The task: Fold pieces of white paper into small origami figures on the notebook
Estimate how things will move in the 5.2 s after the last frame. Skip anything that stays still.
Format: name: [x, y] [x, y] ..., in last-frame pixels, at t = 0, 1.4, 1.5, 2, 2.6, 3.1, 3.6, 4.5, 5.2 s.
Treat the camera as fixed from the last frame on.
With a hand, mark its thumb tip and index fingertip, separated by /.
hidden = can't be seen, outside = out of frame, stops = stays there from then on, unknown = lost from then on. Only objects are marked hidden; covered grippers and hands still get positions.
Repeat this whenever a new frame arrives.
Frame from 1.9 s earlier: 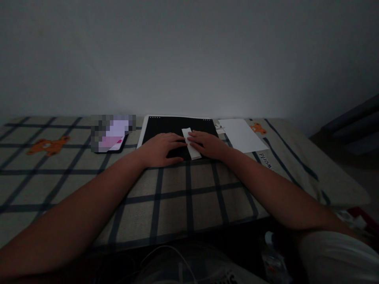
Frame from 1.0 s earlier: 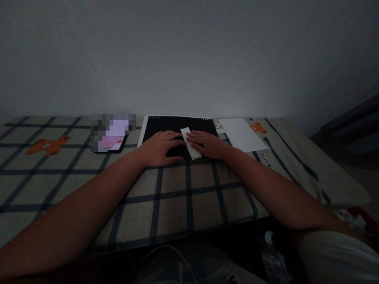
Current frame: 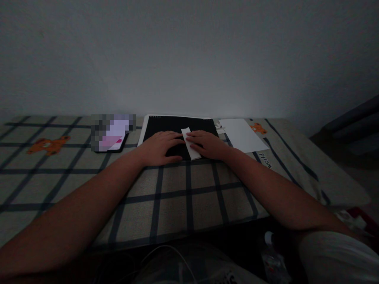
small folded white paper: [191, 144] [192, 132] [190, 134] [192, 133] [194, 138] [195, 135] [196, 145] [194, 144] [191, 142]
left hand: [182, 159]/[184, 144] [174, 140]/[185, 126] [174, 140]/[185, 130] [177, 139]/[182, 130] [182, 152]/[192, 139] [182, 148]/[190, 137] [184, 159]/[191, 145] [186, 159]/[187, 142] [185, 157]/[186, 139]
right hand: [190, 146]/[183, 140] [195, 132]/[189, 123] [193, 134]/[188, 126] [193, 134]/[192, 132] [194, 139]/[190, 132] [196, 134]/[192, 129] [195, 141]/[191, 137] [191, 145]/[185, 139] [192, 144]/[185, 140]

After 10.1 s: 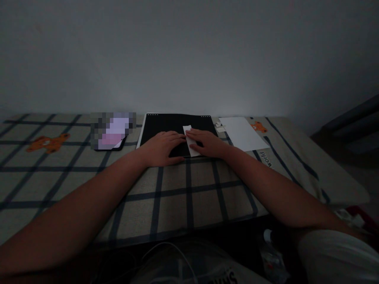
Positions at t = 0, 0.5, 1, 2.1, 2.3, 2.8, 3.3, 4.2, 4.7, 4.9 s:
right hand: [190, 146]/[184, 134] [190, 146]/[182, 135] [190, 145]/[182, 137] [192, 135]/[185, 134] [192, 134]/[186, 131] [192, 135]/[187, 134] [192, 139]/[188, 136] [192, 146]/[188, 135] stops

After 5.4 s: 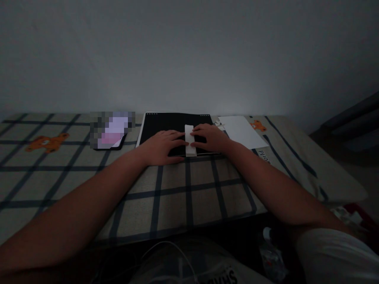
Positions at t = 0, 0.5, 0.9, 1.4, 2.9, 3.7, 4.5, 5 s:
left hand: [183, 159]/[188, 145] [183, 160]/[187, 145] [183, 160]/[187, 146] [184, 159]/[187, 147] [183, 158]/[188, 142] [182, 160]/[185, 149] [182, 149]/[181, 147] [182, 149]/[190, 144]
right hand: [191, 145]/[188, 136] [191, 144]/[185, 133] [191, 145]/[185, 133] [191, 136]/[185, 132] [192, 141]/[188, 135] [194, 138]/[188, 136] [191, 144]/[187, 145] [194, 143]/[188, 145]

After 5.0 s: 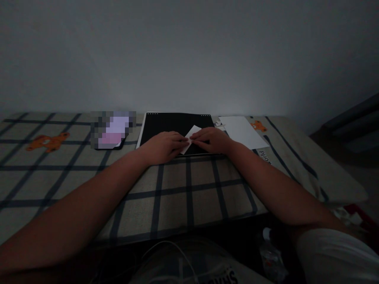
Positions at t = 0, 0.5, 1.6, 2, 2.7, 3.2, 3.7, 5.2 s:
left hand: [183, 149]/[191, 144] [185, 151]/[190, 146] [185, 152]/[190, 147] [184, 155]/[189, 152] [182, 153]/[181, 154] [181, 145]/[183, 141] [177, 140]/[185, 134] [178, 146]/[185, 143]
right hand: [195, 143]/[189, 145] [196, 141]/[192, 144] [202, 130]/[202, 133] [197, 140]/[189, 136] [197, 139]/[194, 133] [195, 143]/[192, 139] [198, 138]/[194, 138] [199, 138]/[192, 140]

